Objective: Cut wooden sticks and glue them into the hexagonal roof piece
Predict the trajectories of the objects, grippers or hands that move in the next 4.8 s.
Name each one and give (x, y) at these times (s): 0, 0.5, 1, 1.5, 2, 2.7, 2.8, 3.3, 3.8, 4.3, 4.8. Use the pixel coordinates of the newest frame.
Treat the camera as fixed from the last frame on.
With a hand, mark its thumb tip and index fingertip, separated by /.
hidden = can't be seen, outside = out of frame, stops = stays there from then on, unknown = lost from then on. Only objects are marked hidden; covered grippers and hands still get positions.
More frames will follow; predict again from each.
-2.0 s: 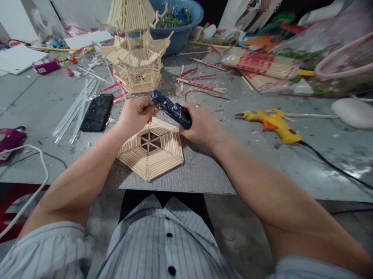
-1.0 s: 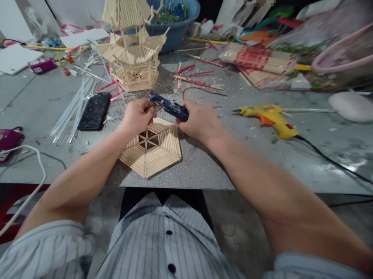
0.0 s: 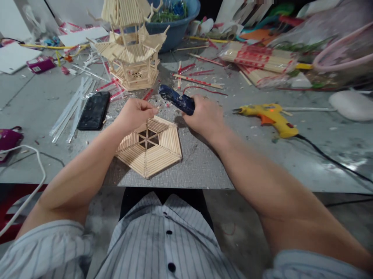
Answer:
blue cutting pliers: (178, 100) (175, 106) (173, 109) (173, 110) (172, 111) (175, 105) (173, 106) stops
left hand: (157, 112)/(155, 117) (153, 134)/(150, 136) (153, 145)/(146, 147) (150, 146)/(146, 151) (150, 147)/(147, 150) (157, 112)/(153, 115) (160, 110)/(151, 114) (165, 106)/(153, 116) (164, 107)/(154, 116) (161, 110)/(153, 117) (160, 111)/(153, 119)
right hand: (183, 113)/(188, 101) (180, 118)/(183, 104) (178, 120)/(182, 106) (178, 121)/(180, 108) (178, 121)/(179, 109) (180, 119)/(177, 99) (180, 120)/(175, 100) (179, 120)/(175, 100) (179, 121)/(176, 103) (179, 120)/(178, 106) (179, 121)/(179, 111)

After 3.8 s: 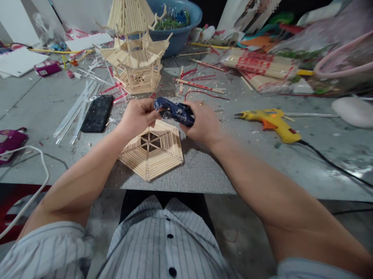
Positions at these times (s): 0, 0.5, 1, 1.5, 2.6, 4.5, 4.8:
right hand: (180, 124)/(178, 107) (181, 124)/(180, 110) (181, 124)/(181, 115) (181, 123)/(183, 118) (180, 124)/(180, 107) (178, 124)/(181, 111) (180, 123)/(181, 113)

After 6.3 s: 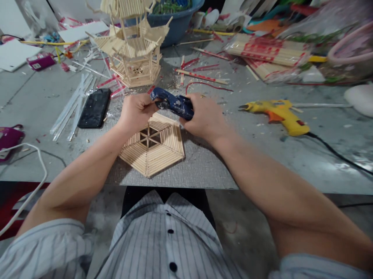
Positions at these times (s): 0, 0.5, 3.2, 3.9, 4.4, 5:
blue cutting pliers: (175, 103) (174, 103) (173, 103) (173, 102) (201, 77) (185, 89)
right hand: (179, 118)/(181, 98) (181, 118)/(181, 107) (180, 118)/(181, 102) (180, 118)/(183, 112) (177, 107)/(181, 104) (172, 116)/(172, 112)

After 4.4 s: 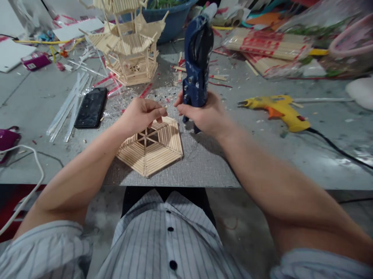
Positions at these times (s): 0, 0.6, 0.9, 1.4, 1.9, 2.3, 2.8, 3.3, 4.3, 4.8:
blue cutting pliers: (197, 74) (181, 87) (171, 90) (173, 102) (176, 110) (175, 110) (171, 111) (175, 106) stops
yellow hot glue gun: (279, 109) (279, 109) (279, 109) (279, 109) (279, 109) (279, 109) (279, 109) (271, 108) (273, 70) (274, 42)
short wooden stick piece: (166, 114) (167, 118) hidden hidden hidden hidden hidden hidden hidden (154, 111)
left hand: (165, 112)/(163, 121) (166, 121)/(163, 122) (157, 134)/(152, 137) (149, 144)/(146, 147) (149, 146)/(146, 148) (148, 145)/(146, 148) (148, 146)/(145, 150) (148, 147)/(144, 150) (155, 121)/(152, 123) (155, 111)/(151, 114)
right hand: (174, 105)/(178, 102) (169, 114)/(169, 110) (166, 113)/(172, 102) (174, 114)/(181, 98) (170, 118)/(184, 102) (170, 118)/(185, 101) (180, 103)/(191, 90) (263, 116)/(280, 111) unknown

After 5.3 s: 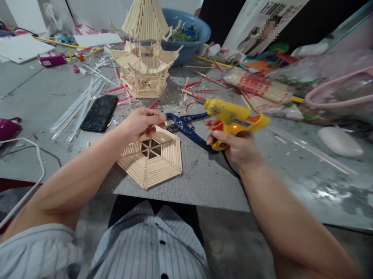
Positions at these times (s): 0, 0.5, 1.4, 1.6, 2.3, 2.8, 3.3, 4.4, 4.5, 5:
yellow hot glue gun: (233, 119) (218, 133) (206, 142) (201, 145) (201, 147) (202, 147) (203, 147) (204, 147) (205, 147) (223, 132)
short wooden stick piece: (165, 121) (168, 116) (167, 113) (167, 115) (169, 116) stops
left hand: (165, 119)/(163, 122) (168, 120)/(166, 119) (168, 116)/(163, 118) (169, 116)/(161, 118) (171, 117)/(162, 120) (170, 117)/(162, 120) (171, 117)/(162, 120) (173, 118)/(163, 120) (172, 118)/(162, 120) (169, 122)/(165, 124)
right hand: (211, 132)/(213, 125) (200, 140)/(201, 136) (198, 145)/(197, 139) (197, 147)/(196, 142) (198, 147)/(196, 143) (198, 146)/(197, 144) (200, 146)/(197, 145) (199, 146)/(198, 145) (200, 147)/(198, 145) (200, 138)/(204, 138)

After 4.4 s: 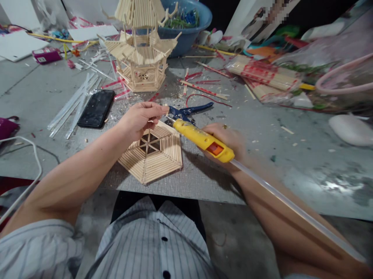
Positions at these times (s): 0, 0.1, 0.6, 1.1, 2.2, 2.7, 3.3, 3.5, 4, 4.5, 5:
yellow hot glue gun: (203, 139) (204, 140) (223, 123) (217, 122) (218, 123) (223, 119) (253, 102) stops
left hand: (170, 111)/(160, 113) (169, 111)/(159, 114) (167, 116)/(163, 118) (167, 118)/(166, 120) (167, 117)/(167, 119) (166, 117)/(164, 120) (154, 148)/(152, 149) (153, 150)/(151, 151) stops
right hand: (199, 140)/(197, 139) (199, 140)/(197, 139) (199, 131)/(203, 131) (197, 133)/(194, 128) (195, 134)/(205, 134) (197, 129)/(208, 130) (224, 114)/(234, 110) stops

